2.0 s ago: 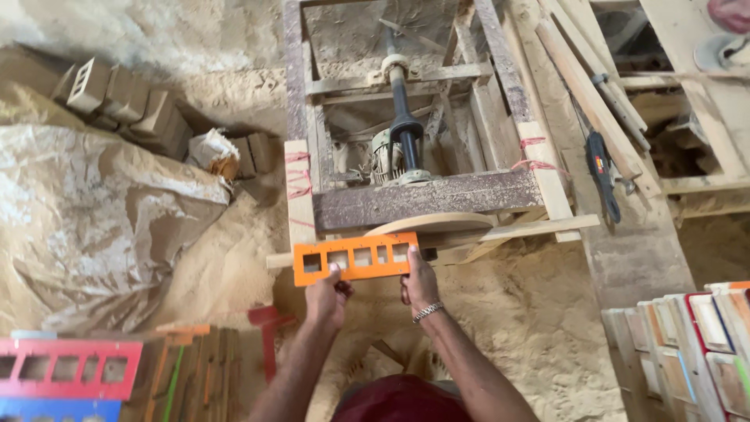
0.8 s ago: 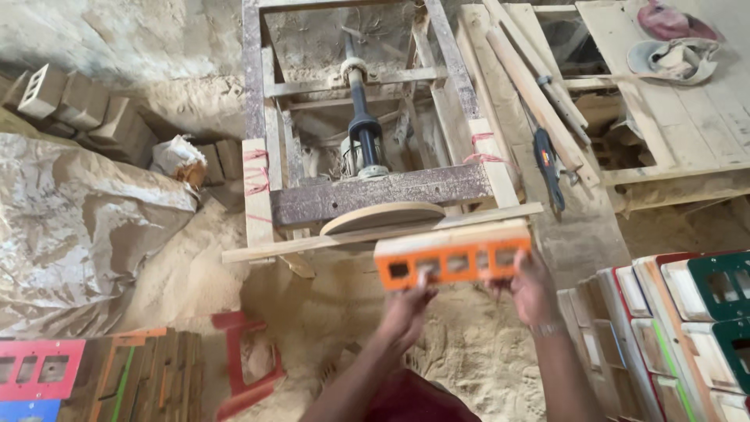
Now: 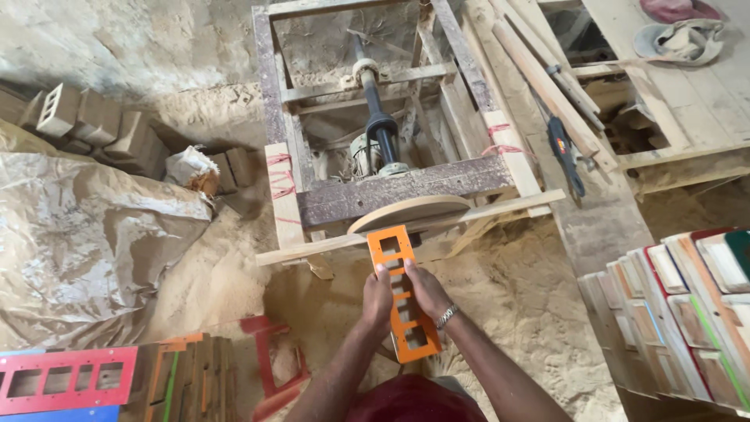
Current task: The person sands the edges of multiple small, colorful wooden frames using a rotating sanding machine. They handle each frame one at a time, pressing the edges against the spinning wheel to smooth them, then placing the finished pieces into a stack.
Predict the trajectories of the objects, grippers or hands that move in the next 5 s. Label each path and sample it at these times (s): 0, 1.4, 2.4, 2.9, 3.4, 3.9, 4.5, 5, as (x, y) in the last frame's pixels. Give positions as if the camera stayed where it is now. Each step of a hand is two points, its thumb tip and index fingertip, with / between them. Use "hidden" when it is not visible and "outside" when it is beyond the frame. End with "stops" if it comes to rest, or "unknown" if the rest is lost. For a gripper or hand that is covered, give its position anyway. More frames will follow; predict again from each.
orange-faced wooden frame: (403, 293) (468, 305) (373, 241) (454, 225) (495, 282) (415, 290) (427, 277) (486, 265)
left hand: (381, 265)/(401, 268) (435, 288)/(435, 276) (345, 252)/(340, 248) (430, 234)/(419, 231) (450, 309)/(426, 277) (396, 264)/(411, 267) (408, 254)/(412, 261) (470, 238)/(472, 246)
right hand: (408, 262)/(395, 280) (463, 283)/(470, 280) (431, 224)/(420, 248) (514, 207)/(503, 227) (507, 282)/(520, 265) (420, 260)/(406, 270) (431, 243)/(421, 267) (493, 238)/(480, 250)

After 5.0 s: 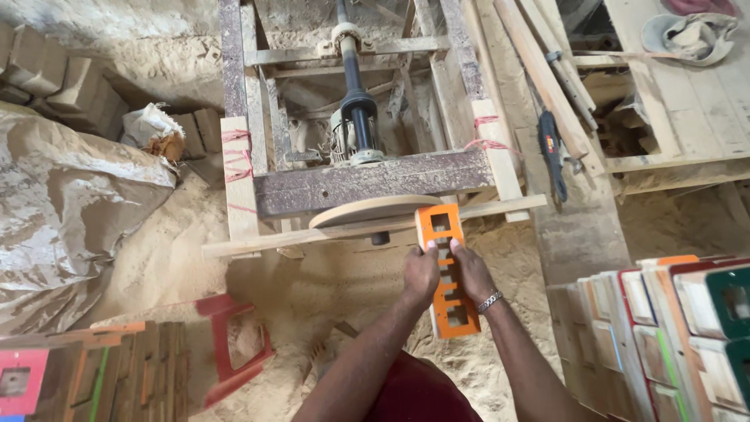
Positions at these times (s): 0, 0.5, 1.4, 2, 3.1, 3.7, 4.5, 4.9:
orange-faced wooden frame: (448, 271) (421, 307) (391, 291) (361, 339) (338, 289) (389, 306) (391, 283) (378, 324)
left hand: (433, 241)/(436, 249) (379, 291)/(380, 281) (354, 244)/(375, 253) (353, 323)/(349, 290) (301, 304)/(309, 308) (336, 303)/(332, 278) (355, 248)/(370, 251) (378, 296)/(377, 274)
right hand: (457, 244)/(443, 254) (471, 289)/(473, 269) (435, 309)/(406, 318) (383, 318)/(382, 306) (381, 241)/(378, 257) (434, 303)/(427, 299) (431, 290)/(416, 303) (407, 303)/(401, 286)

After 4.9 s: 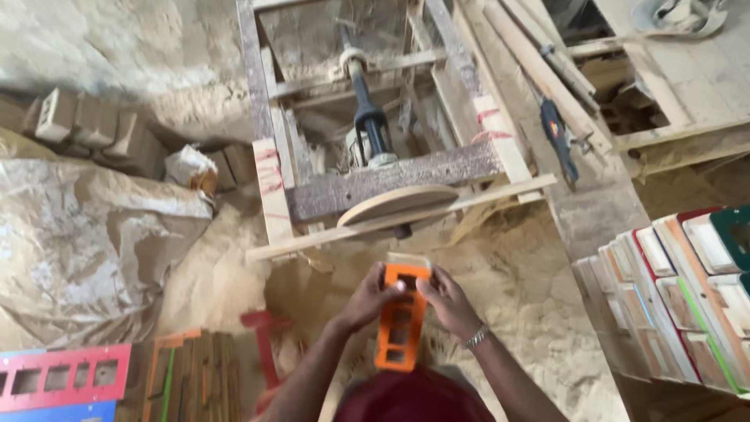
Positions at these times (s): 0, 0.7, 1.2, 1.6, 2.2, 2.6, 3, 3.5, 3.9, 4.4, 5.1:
orange-faced wooden frame: (403, 314) (381, 289) (359, 280) (410, 296) (553, 288) outside outside outside hidden hidden hidden
blue-faced wooden frame: (54, 413) (54, 413) (54, 413) (54, 413) (54, 413) (54, 413) (54, 413) (54, 413) (54, 413) outside (260, 369)
left hand: (399, 286)/(396, 268) (360, 327)/(379, 323) (320, 301)/(332, 305) (373, 337)/(358, 311) (483, 339)/(449, 300) (642, 248)/(633, 223) (504, 298)/(505, 293) (398, 304)/(397, 314) (215, 385)/(193, 380) outside (348, 364)/(325, 360)
right hand: (428, 291)/(421, 279) (394, 235)/(392, 250) (393, 238)/(385, 249) (465, 276)/(441, 272) (615, 373)/(646, 305) (747, 305)/outside outside outside (435, 325)/(425, 304) (402, 309)/(403, 294) (387, 335)/(359, 316)

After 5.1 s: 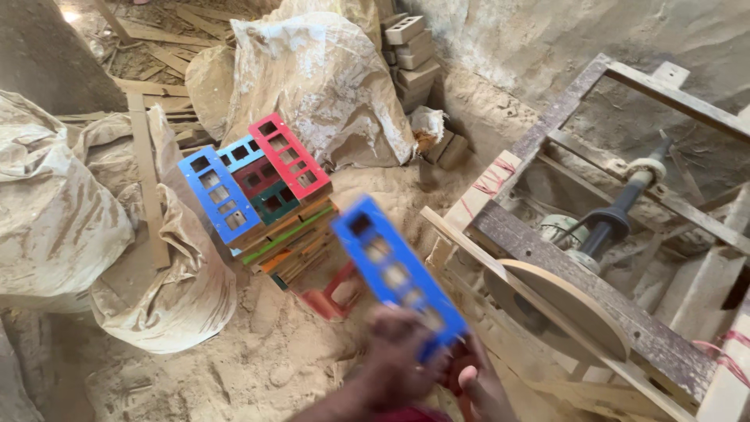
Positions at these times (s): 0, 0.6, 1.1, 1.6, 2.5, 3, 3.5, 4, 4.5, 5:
blue-faced wooden frame: (398, 279) (494, 364) (480, 260) (518, 292) (583, 400) (475, 355) (478, 325) (535, 375) outside (474, 294)
left hand: (443, 351)/(437, 330) (445, 326)/(444, 323) (441, 247)/(439, 250) (474, 277)/(473, 277) (502, 373)/(497, 367) (477, 329)/(480, 336) (479, 294)/(478, 310) (533, 344)/(524, 351) (538, 387)/(544, 377) (439, 276)/(441, 270)
right hand: (468, 370)/(454, 331) outside/(521, 406) (524, 300)/(497, 309) (569, 338)/(537, 344) outside (507, 339)/(484, 342) (508, 304)/(482, 308) (565, 359)/(535, 362) (562, 387)/(552, 393) (523, 341)/(494, 346)

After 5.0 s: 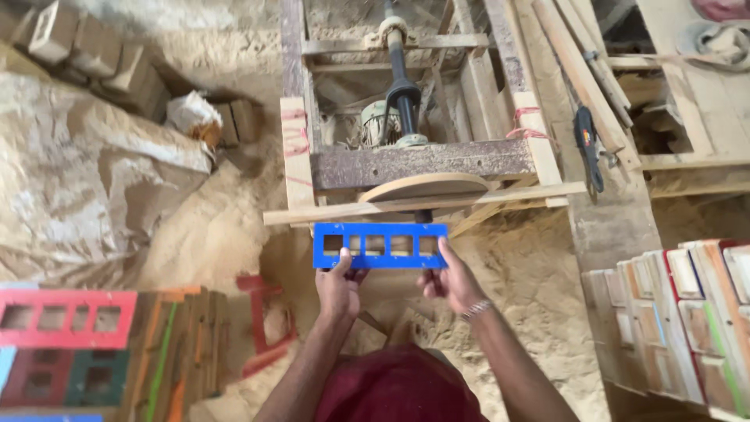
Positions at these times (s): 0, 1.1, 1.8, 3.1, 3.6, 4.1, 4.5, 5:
blue-faced wooden frame: (381, 246) (435, 212) (512, 261) (433, 262) (461, 260) (492, 260) (528, 280) (487, 289)
left hand: (344, 253)/(340, 247) (408, 218)/(399, 210) (464, 270)/(472, 267) (417, 234)/(425, 242) (444, 234)/(446, 240) (475, 235)/(477, 241) (517, 262)/(505, 242) (447, 275)/(440, 266)
right hand: (440, 240)/(426, 261) (497, 200)/(484, 223) (558, 260)/(562, 252) (442, 219)/(429, 245) (470, 218)/(454, 239) (502, 223)/(486, 238) (536, 252)/(526, 248) (530, 282)/(535, 264)

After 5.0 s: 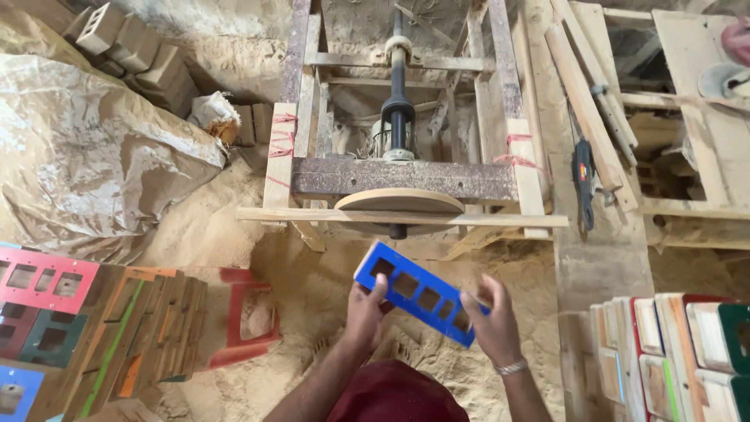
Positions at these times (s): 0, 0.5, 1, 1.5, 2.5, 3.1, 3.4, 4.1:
blue-faced wooden frame: (422, 294) (425, 244) (405, 259) (405, 237) (361, 300) (363, 267) (353, 266) (333, 280)
left hand: (383, 274)/(383, 266) (372, 231)/(394, 234) (366, 218)/(381, 228) (359, 222)/(371, 223) (351, 279)/(351, 268) (327, 289)/(348, 292) (318, 286)/(338, 291) (298, 316)/(285, 290)
right hand: (463, 291)/(476, 274) (470, 236)/(462, 253) (449, 267)/(427, 283) (450, 231)/(439, 255) (394, 266)/(394, 258) (395, 218)/(388, 232) (387, 217)/(385, 240) (395, 265)/(389, 245)

